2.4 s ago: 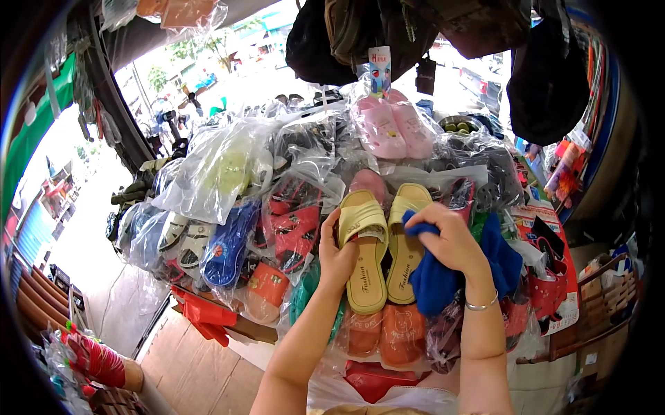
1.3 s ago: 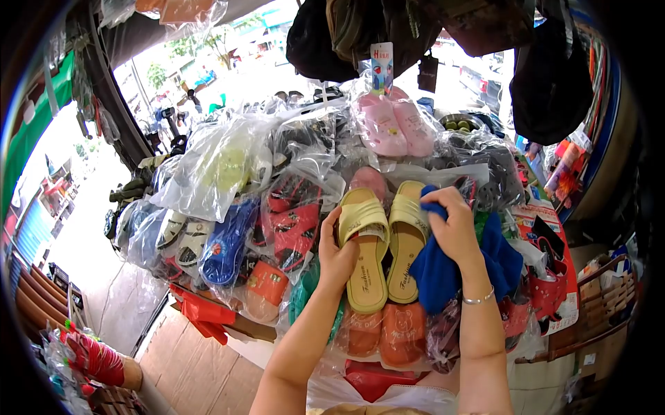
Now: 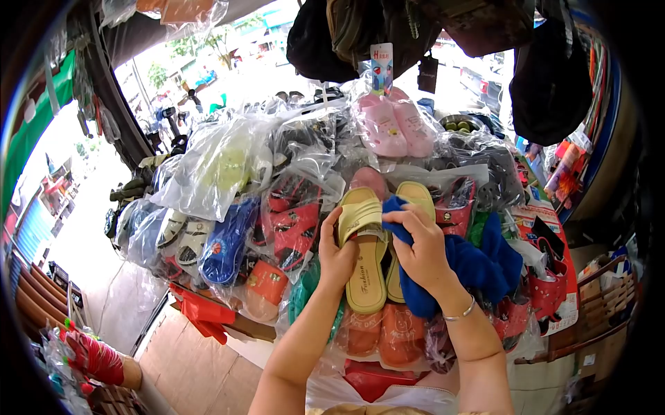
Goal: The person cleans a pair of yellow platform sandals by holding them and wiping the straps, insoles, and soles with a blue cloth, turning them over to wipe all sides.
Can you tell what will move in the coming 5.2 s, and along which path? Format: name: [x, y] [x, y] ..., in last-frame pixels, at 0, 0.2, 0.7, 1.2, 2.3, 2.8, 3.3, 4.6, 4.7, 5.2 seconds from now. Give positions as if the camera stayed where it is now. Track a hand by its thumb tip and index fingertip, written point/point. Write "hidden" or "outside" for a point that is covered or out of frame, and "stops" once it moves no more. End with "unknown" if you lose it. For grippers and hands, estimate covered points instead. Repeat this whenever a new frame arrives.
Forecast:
yellow platform sandal: [364, 247] [363, 248] [362, 230] [363, 244] [361, 243] [362, 245] [377, 288] stops
yellow platform sandal: [405, 234] [405, 234] [405, 234] [405, 234] [405, 234] [405, 234] [405, 247] [403, 241] [406, 242] [420, 249]
blue cloth: [463, 264] [463, 264] [462, 266] [463, 266] [463, 267] [464, 267] [448, 280] [490, 268] [495, 265] [498, 262]
left hand: [351, 241]/[338, 208] [351, 241]/[338, 208] [351, 240]/[339, 207] [351, 240]/[339, 207] [352, 239]/[339, 207] [352, 239]/[339, 208] [376, 244]/[391, 205] [379, 245]/[389, 207] [381, 245]/[392, 211] [395, 247]/[407, 223]
right hand: [394, 239]/[385, 220] [385, 252]/[373, 237] [371, 276]/[364, 270] [376, 306]/[363, 305] [370, 297]/[358, 293] [375, 304]/[359, 301] [416, 233]/[407, 223] [417, 243]/[409, 232] [427, 237]/[420, 224] [435, 228]/[427, 216]

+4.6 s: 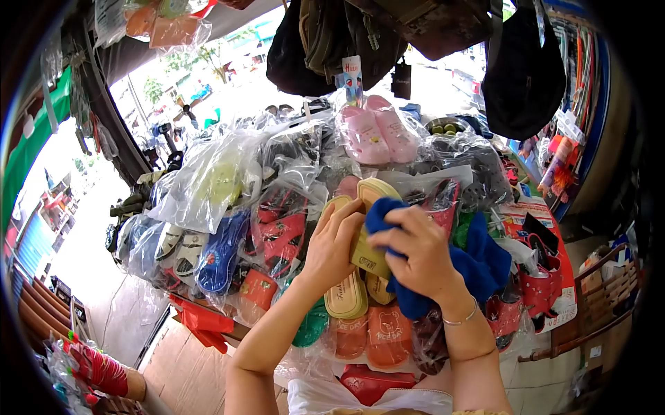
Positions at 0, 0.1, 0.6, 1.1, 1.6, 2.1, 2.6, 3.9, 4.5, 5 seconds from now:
yellow platform sandal: [372, 245] [374, 245] [387, 251] [377, 247] [370, 263] [365, 262] [381, 266] [388, 254] [373, 255] [374, 251]
blue cloth: [463, 268] [467, 264] [472, 261] [437, 270] [437, 276] [458, 269] [468, 265] [435, 270] [451, 260] [433, 281]
left hand: [359, 250]/[363, 213] [360, 250]/[366, 216] [372, 251]/[382, 228] [353, 263]/[358, 235] [358, 308]/[355, 262] [372, 292]/[359, 249] [388, 287]/[374, 262] [397, 279]/[375, 263] [379, 237]/[382, 219] [377, 209]/[375, 205]
right hand: [389, 246]/[378, 236] [398, 240]/[387, 227] [406, 230]/[396, 220] [420, 223]/[406, 199] [393, 242]/[372, 218] [390, 241]/[373, 212] [391, 245]/[371, 230] [419, 232]/[397, 211] [385, 247]/[370, 230] [395, 239]/[379, 221]

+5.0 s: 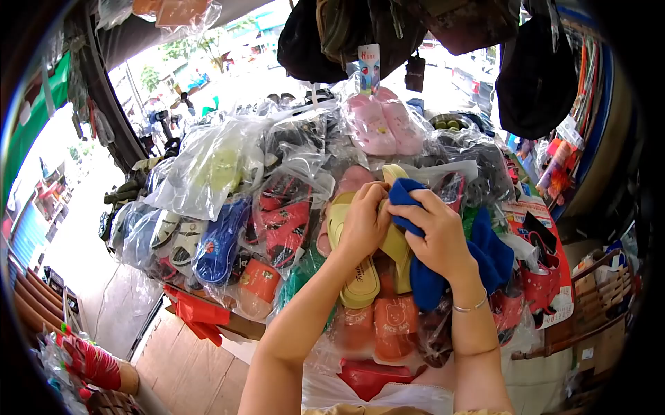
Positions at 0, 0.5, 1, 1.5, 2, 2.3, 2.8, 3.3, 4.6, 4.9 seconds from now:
yellow platform sandal: [396, 239] [389, 228] [383, 234] [383, 232] [383, 234] [387, 231] [392, 244] [401, 225] [403, 221] [402, 218]
blue cloth: [447, 272] [473, 262] [465, 269] [471, 269] [469, 274] [468, 271] [460, 266] stops
left hand: [389, 199]/[387, 195] [370, 178]/[368, 192] [363, 178]/[371, 193] [360, 176]/[374, 189] [360, 178]/[373, 189] [369, 184]/[373, 198] [380, 187]/[372, 205] [382, 199]/[382, 197] [375, 214]/[386, 196] [380, 217]/[388, 196]
right hand: [409, 229]/[395, 210] [409, 240]/[396, 225] [413, 265]/[396, 255] [415, 263]/[394, 252] [412, 286]/[394, 281] [411, 270]/[389, 261] [403, 244]/[385, 232] [403, 247]/[389, 237] [402, 253]/[389, 245] [405, 252]/[391, 244]

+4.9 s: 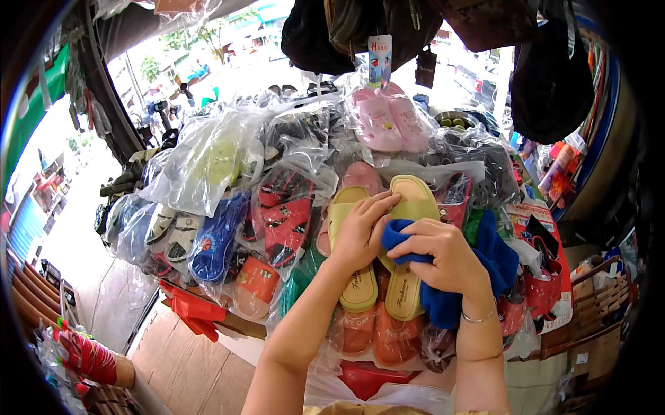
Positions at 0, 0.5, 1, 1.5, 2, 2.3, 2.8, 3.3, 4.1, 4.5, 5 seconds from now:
yellow platform sandal: [357, 276] [357, 276] [357, 276] [357, 276] [357, 276] [357, 276] [357, 246] [342, 260] [347, 247] [345, 251] [339, 250]
yellow platform sandal: [409, 220] [407, 246] [404, 243] [407, 244] [404, 248] [405, 249] [408, 241] [401, 217] stops
blue cloth: [468, 276] [450, 277] [476, 264] [456, 268] [462, 264] [464, 264] [454, 264] [446, 268] [434, 271] [446, 274] [439, 272]
left hand: [386, 218]/[395, 196] [393, 246]/[397, 192] [385, 231]/[385, 195] [392, 236]/[389, 208] [395, 236]/[390, 210] [399, 237]/[392, 210] [332, 198]/[338, 192] [355, 209]/[351, 196] [350, 208]/[350, 198] stops
right hand: [413, 257]/[399, 248] [432, 235]/[419, 221] [425, 224]/[414, 209] [427, 221]/[415, 205] [420, 223]/[404, 207] [425, 223]/[406, 207] [436, 218]/[418, 202] [385, 253]/[365, 240] [375, 287]/[353, 278] [383, 284]/[359, 274] [376, 290]/[355, 283]

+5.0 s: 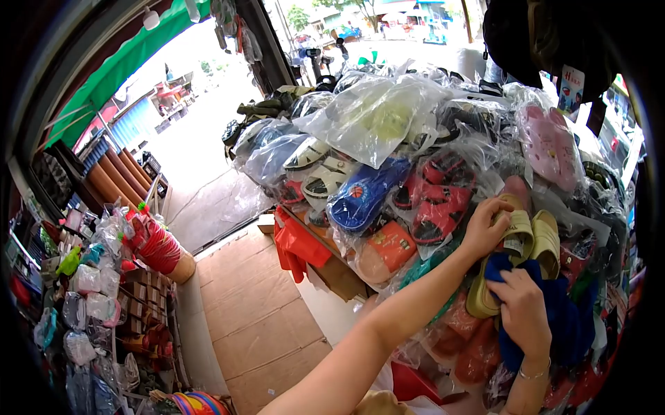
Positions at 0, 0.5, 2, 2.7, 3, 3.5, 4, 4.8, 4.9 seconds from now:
blue cloth: [557, 311] [560, 316] [564, 318] [565, 317] [566, 318] [547, 311] [544, 302] [542, 302] [547, 298]
right hand: [504, 304]/[492, 290] [514, 301]/[502, 287] [524, 284]/[515, 275] [515, 293]/[506, 281] [516, 289]/[506, 280] [544, 245]/[528, 231] [528, 225]/[515, 214] [537, 236]/[519, 220] [547, 234]/[531, 220]

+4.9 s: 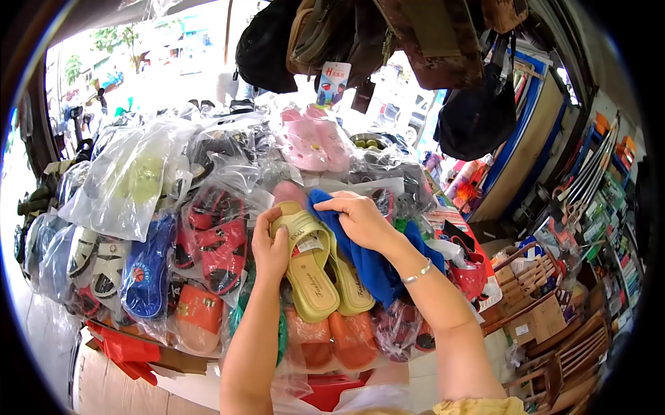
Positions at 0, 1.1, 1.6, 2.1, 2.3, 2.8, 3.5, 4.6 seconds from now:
yellow platform sandal: [306, 259] [305, 259] [305, 260] [305, 260] [305, 260] [311, 267] [323, 246] [332, 249]
yellow platform sandal: [345, 270] [345, 270] [345, 270] [345, 270] [345, 270] [349, 253] [363, 256] [365, 267]
blue cloth: [374, 266] [380, 274] [383, 273] [401, 276] [398, 281] [400, 280] [395, 272] [417, 270]
left hand: [279, 230]/[277, 211] [279, 228]/[278, 212] [279, 227]/[279, 213] [278, 227]/[279, 213] [279, 228]/[280, 214] [318, 247]/[321, 222] [331, 276]/[334, 245] [380, 266]/[364, 229]
right hand: [339, 220]/[316, 216] [364, 234]/[348, 223] [368, 246]/[364, 216] [353, 293]/[339, 285] [356, 276]/[340, 267] [346, 253]/[334, 235] [348, 239]/[344, 228] [380, 217]/[378, 209]

